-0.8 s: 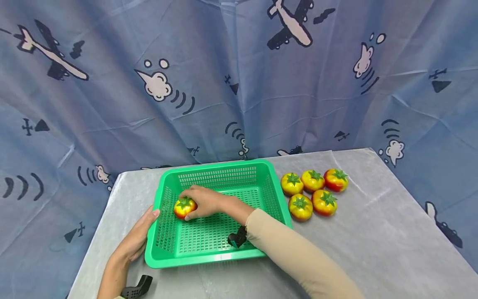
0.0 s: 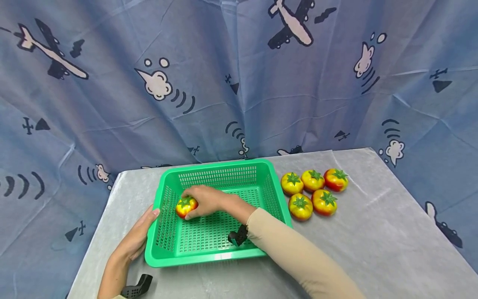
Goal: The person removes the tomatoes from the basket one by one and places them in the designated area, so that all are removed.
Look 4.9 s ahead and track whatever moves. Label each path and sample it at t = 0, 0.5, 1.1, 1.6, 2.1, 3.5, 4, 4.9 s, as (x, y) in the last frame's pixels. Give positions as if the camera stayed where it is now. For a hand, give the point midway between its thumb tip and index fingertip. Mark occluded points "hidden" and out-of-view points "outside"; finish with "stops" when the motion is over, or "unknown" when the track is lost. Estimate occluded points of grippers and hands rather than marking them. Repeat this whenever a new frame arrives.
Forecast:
red and yellow tomato: (187, 208) (191, 206) (201, 203) (214, 199) (230, 199) (299, 186) (322, 182) (335, 182)
right hand: (192, 208) (195, 207) (205, 203) (218, 200) (234, 199) (304, 188) (326, 182) (339, 179)

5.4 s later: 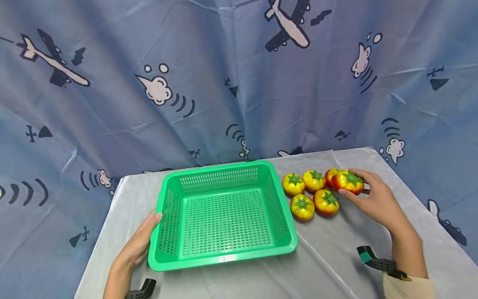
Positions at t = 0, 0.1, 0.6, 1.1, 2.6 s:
red and yellow tomato: (347, 184) (347, 185) (349, 189) (348, 192) (350, 199)
right hand: (350, 180) (351, 182) (351, 187) (352, 188) (353, 197)

